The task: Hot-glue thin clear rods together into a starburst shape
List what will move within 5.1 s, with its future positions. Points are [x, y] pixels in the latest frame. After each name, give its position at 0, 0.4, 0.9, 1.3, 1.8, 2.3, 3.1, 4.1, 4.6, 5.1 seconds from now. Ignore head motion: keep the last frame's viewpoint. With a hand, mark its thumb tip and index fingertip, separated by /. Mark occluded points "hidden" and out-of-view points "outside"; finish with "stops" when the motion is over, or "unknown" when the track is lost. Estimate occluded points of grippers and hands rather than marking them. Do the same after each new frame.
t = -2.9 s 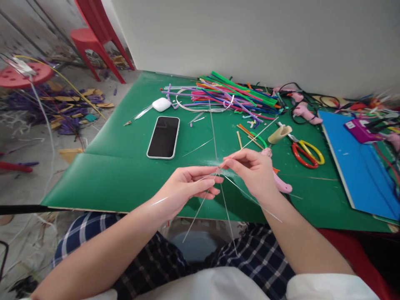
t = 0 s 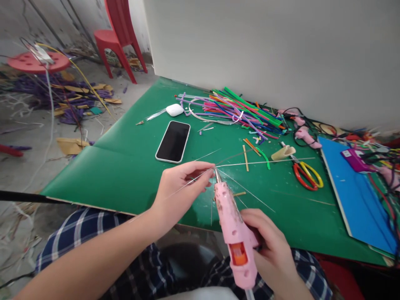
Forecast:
starburst of thin clear rods: [215, 167] [216, 168] [216, 168] [217, 168] [217, 168] [217, 169] [218, 169] [217, 170] [215, 168] [208, 160]
pink hot glue gun: [235, 233] [235, 234] [235, 233] [235, 234] [235, 235] [235, 236] [236, 237] [235, 237] [240, 239] [308, 194]
left hand: [214, 173]/[216, 168] [215, 174]/[217, 168] [214, 174]/[217, 169] [215, 173]/[218, 169] [214, 173]/[217, 169] [215, 174]/[218, 170] [215, 174]/[218, 171] [216, 175]/[219, 171] [215, 173]/[217, 169] [210, 164]/[210, 164]
right hand: [238, 241]/[237, 223] [239, 242]/[238, 223] [238, 241]/[237, 223] [237, 241]/[237, 222] [238, 241]/[237, 223] [238, 242]/[238, 225] [243, 241]/[239, 224] [242, 241]/[238, 224] [245, 245]/[242, 227] [289, 202]/[294, 189]

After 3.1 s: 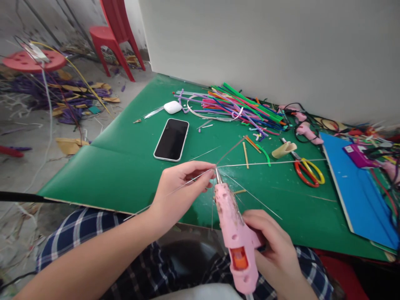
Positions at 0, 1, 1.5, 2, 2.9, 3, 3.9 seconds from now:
starburst of thin clear rods: [216, 167] [216, 168] [214, 166] [206, 158] [210, 192] [209, 202] [217, 234]
pink hot glue gun: [236, 236] [235, 236] [240, 238] [309, 191] [309, 200] [309, 200] [272, 185]
left hand: [214, 172]/[217, 169] [214, 173]/[218, 169] [214, 171]/[215, 167] [208, 162]/[209, 162] [198, 192]/[219, 191] [195, 200]/[218, 200] [201, 235]/[210, 247]
right hand: [243, 240]/[238, 223] [242, 240]/[238, 223] [245, 244]/[242, 226] [290, 200]/[295, 186] outside/[364, 216] [396, 270]/[346, 234] [276, 195]/[279, 187]

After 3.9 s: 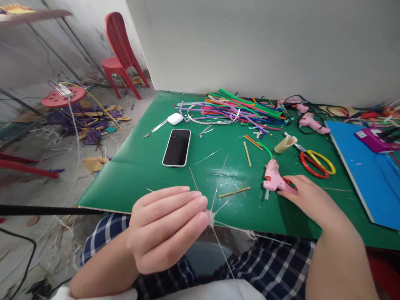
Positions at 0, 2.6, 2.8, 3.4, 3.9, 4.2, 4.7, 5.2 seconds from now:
starburst of thin clear rods: [210, 218] [226, 182] [229, 187] [234, 190] [236, 190] stops
pink hot glue gun: [275, 179] hidden hidden [311, 206] stops
left hand: [197, 219]/[205, 229] [219, 182]/[228, 181] [220, 187]/[230, 188] [219, 189]/[237, 190] [221, 187]/[241, 189] stops

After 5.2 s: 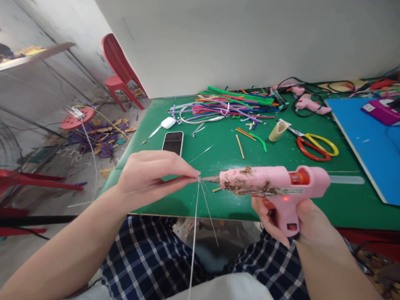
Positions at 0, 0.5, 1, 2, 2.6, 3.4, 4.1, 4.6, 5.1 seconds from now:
starburst of thin clear rods: [199, 178] [199, 178] [193, 155] [210, 160] [211, 168] [205, 164] [204, 165] [210, 170] [210, 171]
pink hot glue gun: [277, 187] [278, 186] [263, 167] [257, 168] stops
left hand: [189, 180]/[200, 178] [188, 179]/[199, 177] [190, 155]/[191, 149] [214, 161]/[213, 162] [213, 167]/[215, 166] [205, 164]/[212, 160] [205, 166]/[205, 153] [210, 172]/[209, 157] [211, 174]/[209, 157]
right hand: [301, 204]/[261, 212] [305, 204]/[259, 208] [264, 175]/[271, 166] [250, 153]/[247, 152] [231, 145]/[230, 147] [232, 144]/[230, 148] [228, 148]/[227, 152] [215, 169]/[212, 169] [214, 166]/[208, 168]

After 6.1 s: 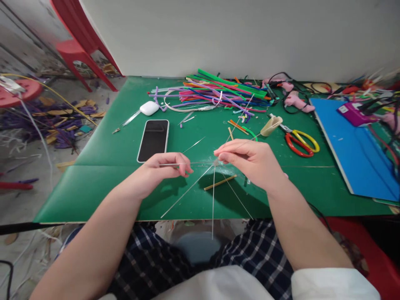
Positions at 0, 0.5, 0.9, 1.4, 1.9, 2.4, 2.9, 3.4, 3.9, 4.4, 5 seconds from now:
starburst of thin clear rods: [214, 163] [215, 164] [215, 164] [212, 165] [205, 172] [205, 172] [204, 171] [202, 172] [202, 170] [201, 170] [200, 167]
left hand: [183, 171]/[185, 172] [193, 169]/[194, 170] [194, 172]/[196, 171] [206, 176]/[211, 166] [209, 174]/[209, 171] [208, 178]/[209, 169] [207, 174]/[206, 172] [205, 173]/[204, 172] [204, 172]/[204, 167] [203, 170]/[202, 170] [202, 168]/[201, 161]
right hand: [221, 155]/[217, 158] [222, 156]/[218, 158] [222, 156]/[218, 158] [218, 159]/[212, 162] [207, 169]/[204, 170] [209, 167]/[204, 169] [206, 170]/[209, 168] [211, 170]/[212, 171] [211, 167]/[211, 172] [211, 165]/[211, 171] [212, 162]/[213, 167]

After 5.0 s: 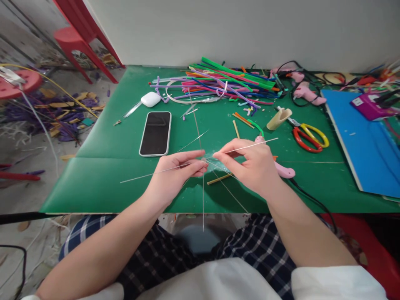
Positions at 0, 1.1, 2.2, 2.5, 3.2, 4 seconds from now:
left hand: [206, 161]/[205, 154] [208, 164]/[207, 161] [208, 164]/[206, 164] [207, 164]/[206, 165] [207, 163]/[206, 162] [207, 163]/[207, 161]

